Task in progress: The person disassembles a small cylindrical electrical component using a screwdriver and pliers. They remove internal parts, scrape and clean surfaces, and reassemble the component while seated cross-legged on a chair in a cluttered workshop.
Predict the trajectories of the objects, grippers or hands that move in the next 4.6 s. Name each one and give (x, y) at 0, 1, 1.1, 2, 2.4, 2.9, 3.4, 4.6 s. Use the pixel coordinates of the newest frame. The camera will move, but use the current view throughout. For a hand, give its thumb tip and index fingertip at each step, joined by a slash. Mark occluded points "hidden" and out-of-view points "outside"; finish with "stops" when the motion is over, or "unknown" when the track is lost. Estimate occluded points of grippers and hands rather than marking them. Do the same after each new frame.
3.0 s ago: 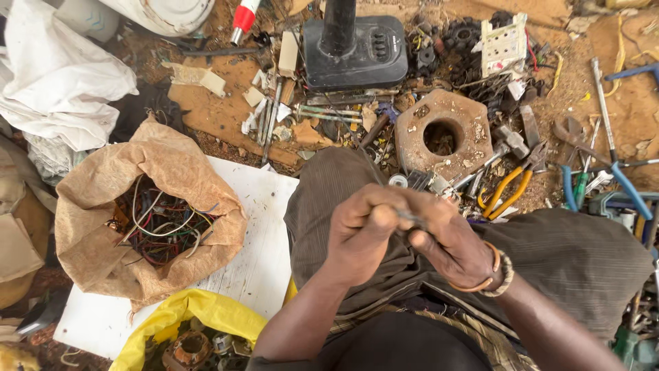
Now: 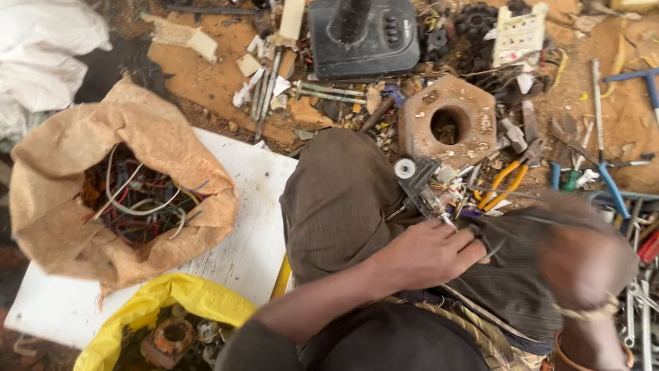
small metal electric motor: (439, 192) (439, 192) (439, 192) (439, 192) (455, 193) (433, 185) (432, 191) (470, 126)
black plastic gearbox housing: (414, 174) (414, 174) (414, 174) (514, 135) (567, 125) (338, 207) hidden hidden
black power cord with plug: (480, 250) (119, 194) (125, 183) (151, 209) stops
left hand: (471, 246)/(473, 243) (137, 186)/(92, 187) (155, 174)/(105, 173) (351, 183)/(349, 165) (463, 176)/(465, 151) (291, 186)/(305, 180) (129, 330)/(96, 333) (383, 193)/(381, 191)
right hand: (573, 242)/(580, 239) (377, 273)/(371, 261) (392, 268)/(388, 257) (525, 141)/(511, 141) (602, 150)/(531, 135) (408, 233)/(400, 205) (441, 223)/(443, 188) (450, 140)/(441, 138)

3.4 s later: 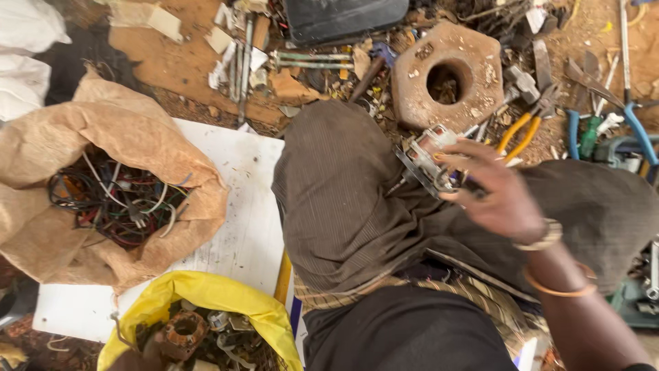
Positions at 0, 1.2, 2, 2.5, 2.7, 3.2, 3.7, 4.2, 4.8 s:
small metal electric motor: (432, 159) (472, 76) (470, 80) (470, 81) (474, 78) (478, 75) (479, 76) (474, 78) (471, 79)
blue-handled metal snips: (601, 105) (601, 105) (596, 111) (605, 96) outside (472, 176) (472, 163) (460, 162) (448, 180)
short sleeved motor lead wire: hidden hidden (419, 153) (415, 156) (414, 157) (411, 160) (427, 159) (424, 150) (414, 131)
left hand: (139, 330)/(109, 336) (376, 169)/(375, 166) (440, 115)/(430, 107) (445, 112)/(439, 112) (449, 116)/(447, 116) (454, 112)/(445, 107) (453, 114)/(449, 113) (452, 107)/(449, 113) (429, 100)/(429, 99)
right hand: (445, 193)/(444, 154) (449, 98)/(438, 97) (577, 132)/(599, 117) (621, 113)/(621, 111) (608, 149)/(614, 141) (462, 203)/(453, 175) (469, 181)/(454, 167) (450, 180)/(441, 168) (437, 196)/(434, 184)

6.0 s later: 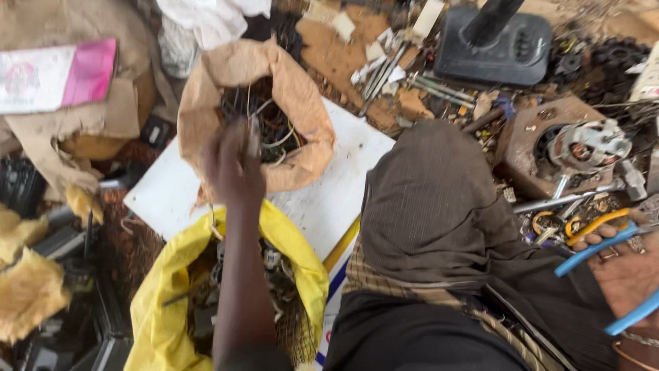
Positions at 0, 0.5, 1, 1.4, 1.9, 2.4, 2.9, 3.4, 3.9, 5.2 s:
small metal electric motor: (590, 146) (590, 146) (599, 152) stops
blue-handled metal snips: (630, 270) outside outside outside outside stops
left hand: (248, 144)/(235, 130) (463, 148)/(457, 131) (576, 178)/(591, 150) (570, 170)/(570, 158) (583, 170)/(586, 161) (586, 170)/(583, 160) (592, 168)/(581, 160) (587, 171)/(587, 164) (591, 174)/(580, 162) (590, 169)/(584, 162)
right hand: (635, 249)/(606, 233) outside outside outside (601, 174)/(620, 174) (614, 182)/(619, 171) (606, 176)/(618, 177) (612, 175)/(622, 171) (614, 176)/(616, 175) (616, 179)/(622, 176)

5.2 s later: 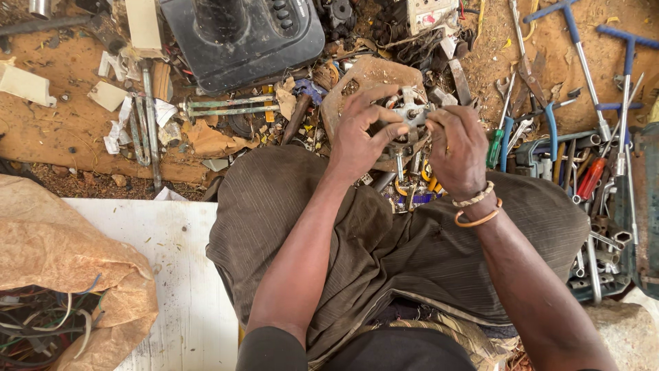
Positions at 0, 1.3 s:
left hand: (407, 129)/(399, 121) (378, 114)/(373, 116)

